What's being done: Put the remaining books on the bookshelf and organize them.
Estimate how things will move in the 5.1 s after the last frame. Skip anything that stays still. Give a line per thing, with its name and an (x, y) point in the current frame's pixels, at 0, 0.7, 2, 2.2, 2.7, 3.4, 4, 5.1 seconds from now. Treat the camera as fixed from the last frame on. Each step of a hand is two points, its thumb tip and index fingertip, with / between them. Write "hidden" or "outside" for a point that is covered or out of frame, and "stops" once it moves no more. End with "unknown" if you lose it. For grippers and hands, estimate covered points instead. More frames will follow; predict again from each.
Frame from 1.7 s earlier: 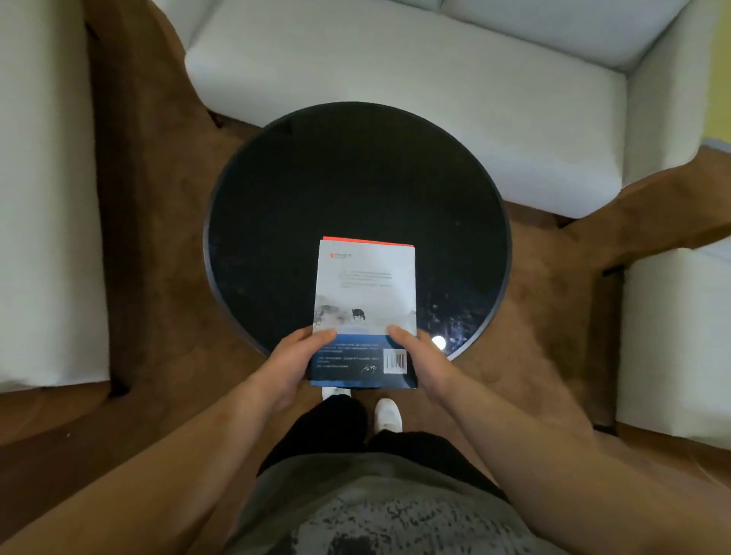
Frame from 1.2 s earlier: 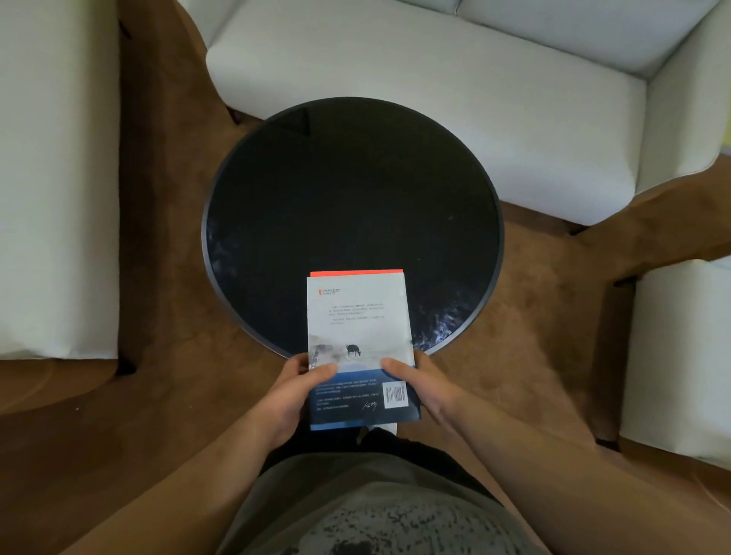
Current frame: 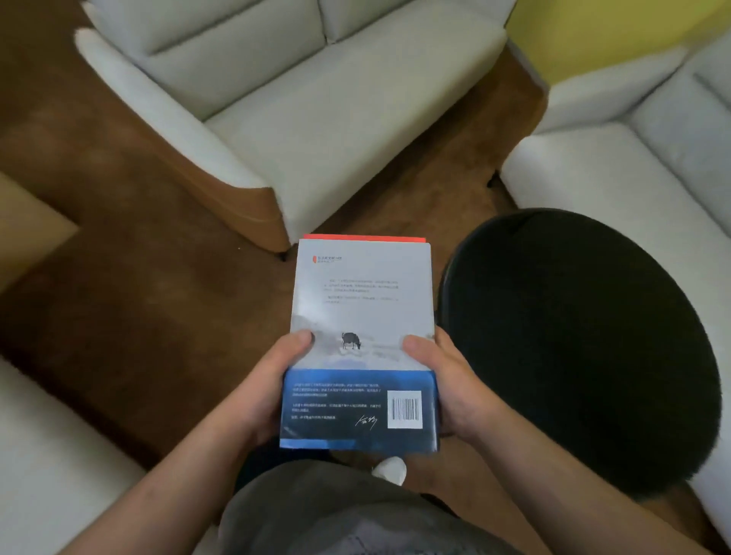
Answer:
white and blue book: (361, 342) (65, 213) outside outside outside outside outside outside
red book: (364, 238) (19, 120) outside outside outside outside outside outside
left hand: (308, 335)/(334, 354) outside/(52, 231) outside outside outside outside outside outside
right hand: (391, 338)/(400, 321) (72, 184)/(116, 189) outside outside outside outside outside outside

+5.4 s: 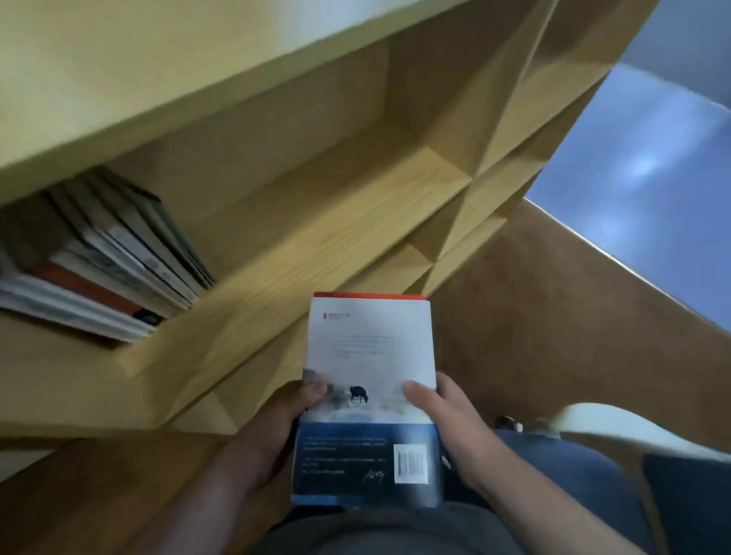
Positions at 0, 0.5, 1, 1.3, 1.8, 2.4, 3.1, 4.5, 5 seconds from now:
white and blue book: (369, 398) (337, 336) (310, 275) (298, 221) (271, 227) (253, 225) (248, 231) (223, 217) (222, 215)
red book: (370, 295) (295, 251) (252, 183) (233, 148) (212, 158) (186, 184) (237, 249) (218, 231) (220, 231)
pair of books with brown twig-patterned cover: hidden hidden hidden hidden hidden (346, 275) (347, 305) (311, 300) (327, 284)
pair of books with beige and black cover: hidden hidden hidden hidden hidden (298, 269) (284, 291) (249, 288) (273, 281)
left hand: (335, 380)/(348, 390) (307, 337)/(306, 347) (283, 277)/(261, 269) (292, 248)/(255, 235) (275, 249)/(239, 237) (254, 241)/(205, 246) (232, 255)/(186, 251) (207, 274)/(169, 249) (224, 271)/(191, 234)
right hand: (396, 382)/(402, 369) (363, 315)/(359, 310) (331, 252)/(314, 231) (318, 206)/(298, 192) (286, 209)/(255, 194) (261, 204)/(262, 188) (266, 264)/(234, 212) (236, 266)/(208, 197) (233, 264)/(208, 191)

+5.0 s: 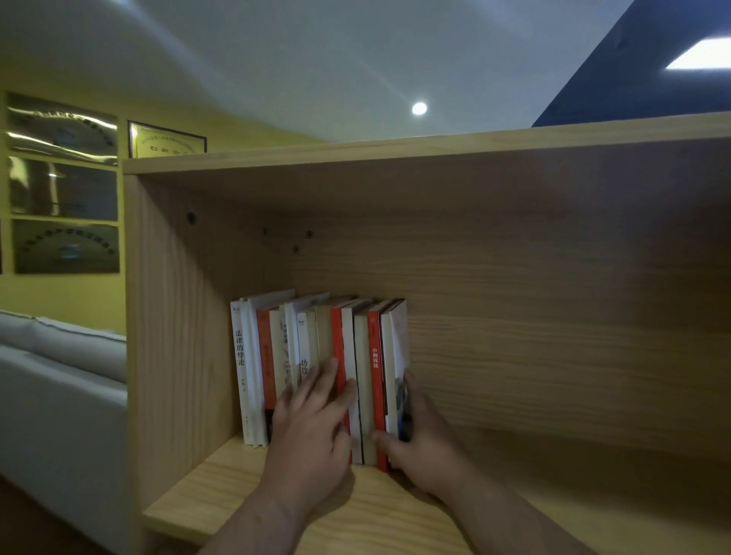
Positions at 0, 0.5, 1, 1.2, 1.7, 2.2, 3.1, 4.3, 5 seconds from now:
white and blue book: (396, 383) (434, 381) (472, 399) (445, 410) (411, 384) (397, 390) (395, 383) stops
pair of books with brown twig-patterned cover: (359, 385) (359, 385) (359, 385) (359, 385) (359, 385) (359, 385) (359, 385) (365, 391) (350, 399)
left hand: (347, 420)/(356, 369) (354, 421)/(355, 369) (423, 373)/(420, 361) (411, 364)/(412, 357) (410, 364)/(398, 357) (369, 426)/(344, 353) (358, 370)/(339, 305) (362, 332)/(364, 317) (377, 374)/(329, 324)
right hand: (364, 431)/(404, 362) (439, 419)/(442, 388) (503, 419)/(481, 408) (479, 400)/(474, 396) (419, 461)/(431, 395) (378, 464)/(412, 367) (373, 443)/(400, 364) stops

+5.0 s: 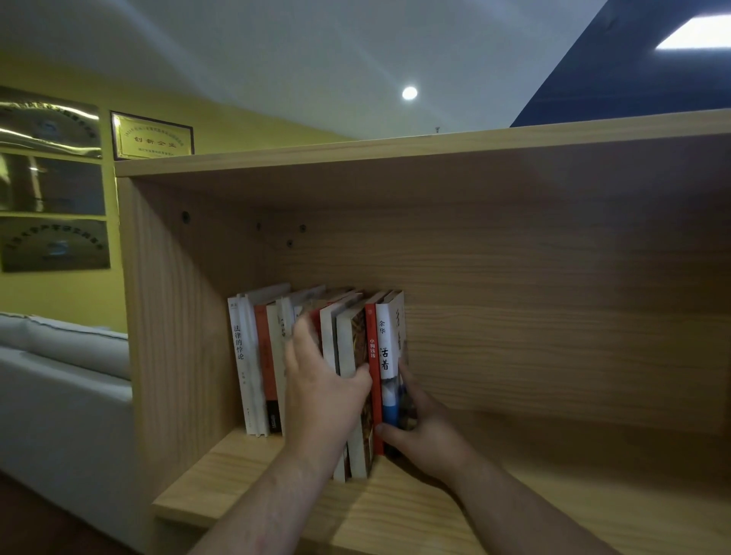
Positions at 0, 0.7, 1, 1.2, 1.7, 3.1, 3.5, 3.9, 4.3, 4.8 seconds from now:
white and blue book: (391, 370) (391, 370) (383, 371) (368, 369) (357, 370) stops
red book: (375, 375) (375, 375) (363, 374) (352, 360) (349, 374) stops
pair of books with brown twig-patterned cover: (348, 389) (313, 398) (240, 414) (247, 416) (417, 397) (386, 376) (371, 376) stops
pair of books with beige and black cover: (335, 360) (335, 360) (335, 360) (335, 360) (335, 360) (335, 360) (335, 360) (335, 360) (318, 377) (314, 394)
left hand: (374, 364)/(325, 317) (339, 426)/(319, 395) (267, 447)/(227, 394) (258, 438)/(233, 391) (375, 377)/(375, 354) (346, 402)/(308, 330) (323, 336)/(312, 284) (303, 315)/(326, 295) (332, 325)/(321, 295) (307, 317)/(303, 286)
right hand: (377, 429)/(398, 355) (378, 428)/(396, 357) (368, 424)/(387, 354) (358, 419)/(373, 358) (435, 398)/(446, 373) (370, 459)/(390, 381) (360, 441)/(389, 364) stops

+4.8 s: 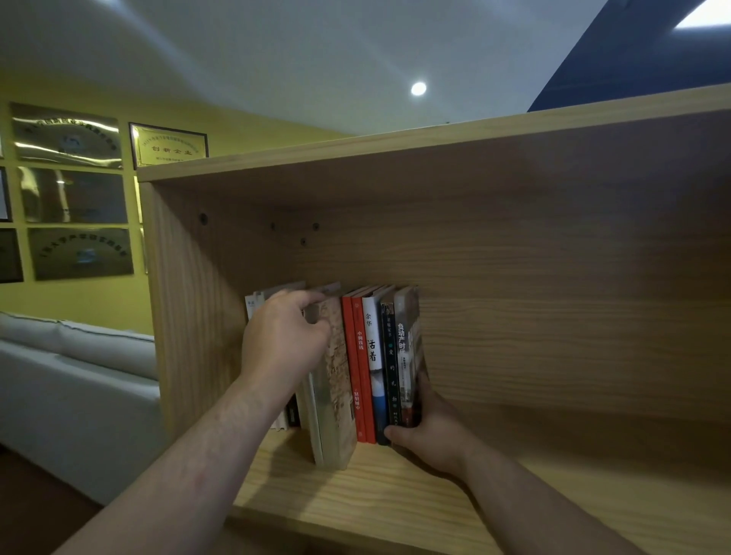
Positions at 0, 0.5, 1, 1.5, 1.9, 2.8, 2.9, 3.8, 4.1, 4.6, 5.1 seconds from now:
pair of books with beige and black cover: (330, 383) (311, 392) (275, 407) (256, 426) (416, 401) (409, 379) (408, 378) (409, 368) stops
peach and white book: hidden hidden hidden hidden hidden (297, 330) (297, 330) (297, 330) (297, 330) (304, 363) (300, 376)
left hand: (322, 312)/(317, 282) (335, 377)/(316, 357) (295, 409)/(263, 382) (273, 427)/(251, 396) (374, 386)/(370, 367) (361, 404)/(348, 357) (362, 405)/(347, 357) (361, 407)/(343, 353) (337, 384)/(319, 336) (313, 318)/(305, 284) (311, 358)/(307, 339)
right hand: (382, 433)/(404, 362) (383, 432)/(403, 363) (380, 435)/(402, 356) (378, 423)/(396, 350) (440, 404)/(444, 375) (410, 412)/(422, 370) (413, 417)/(423, 376) (407, 410)/(417, 385) (404, 409)/(420, 381) (406, 408)/(421, 379) (399, 408)/(422, 379)

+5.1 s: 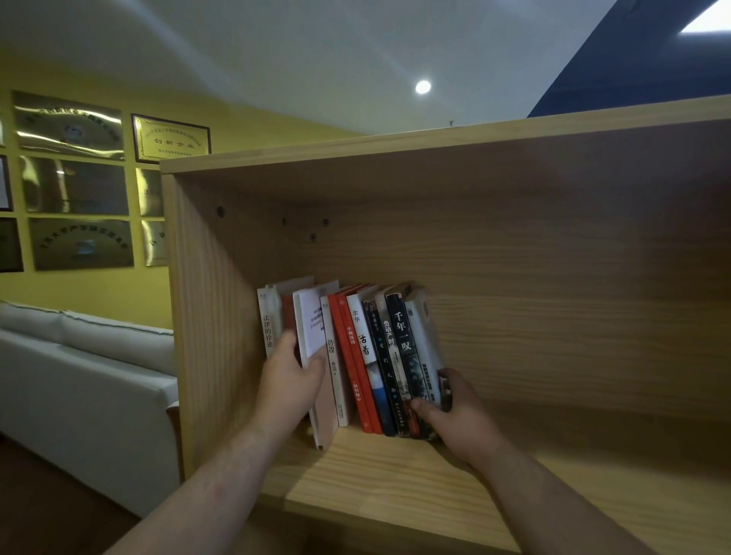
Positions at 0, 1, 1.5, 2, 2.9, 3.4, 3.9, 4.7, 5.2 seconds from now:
peach and white book: (316, 366) (529, 428) (546, 359) (433, 348) (424, 360) (415, 359) stops
plain blue book: (295, 335) (295, 335) (295, 335) (295, 335) (295, 335) (295, 335) (296, 357) (282, 374) (277, 441)
left hand: (323, 350)/(321, 331) (362, 345)/(303, 279) (452, 359)/(455, 362) (433, 375)/(420, 376) (364, 364)/(350, 337) (302, 325)/(297, 293) (313, 319)/(298, 291) (288, 357)/(283, 344) (259, 380)/(277, 374)
right hand: (408, 400)/(429, 373) (581, 346)/(564, 342) (597, 335)/(591, 306) (442, 449)/(449, 373) (421, 409)/(421, 355) (405, 408)/(421, 352) (408, 406)/(422, 352) (407, 409)/(423, 352) (413, 384)/(407, 381)

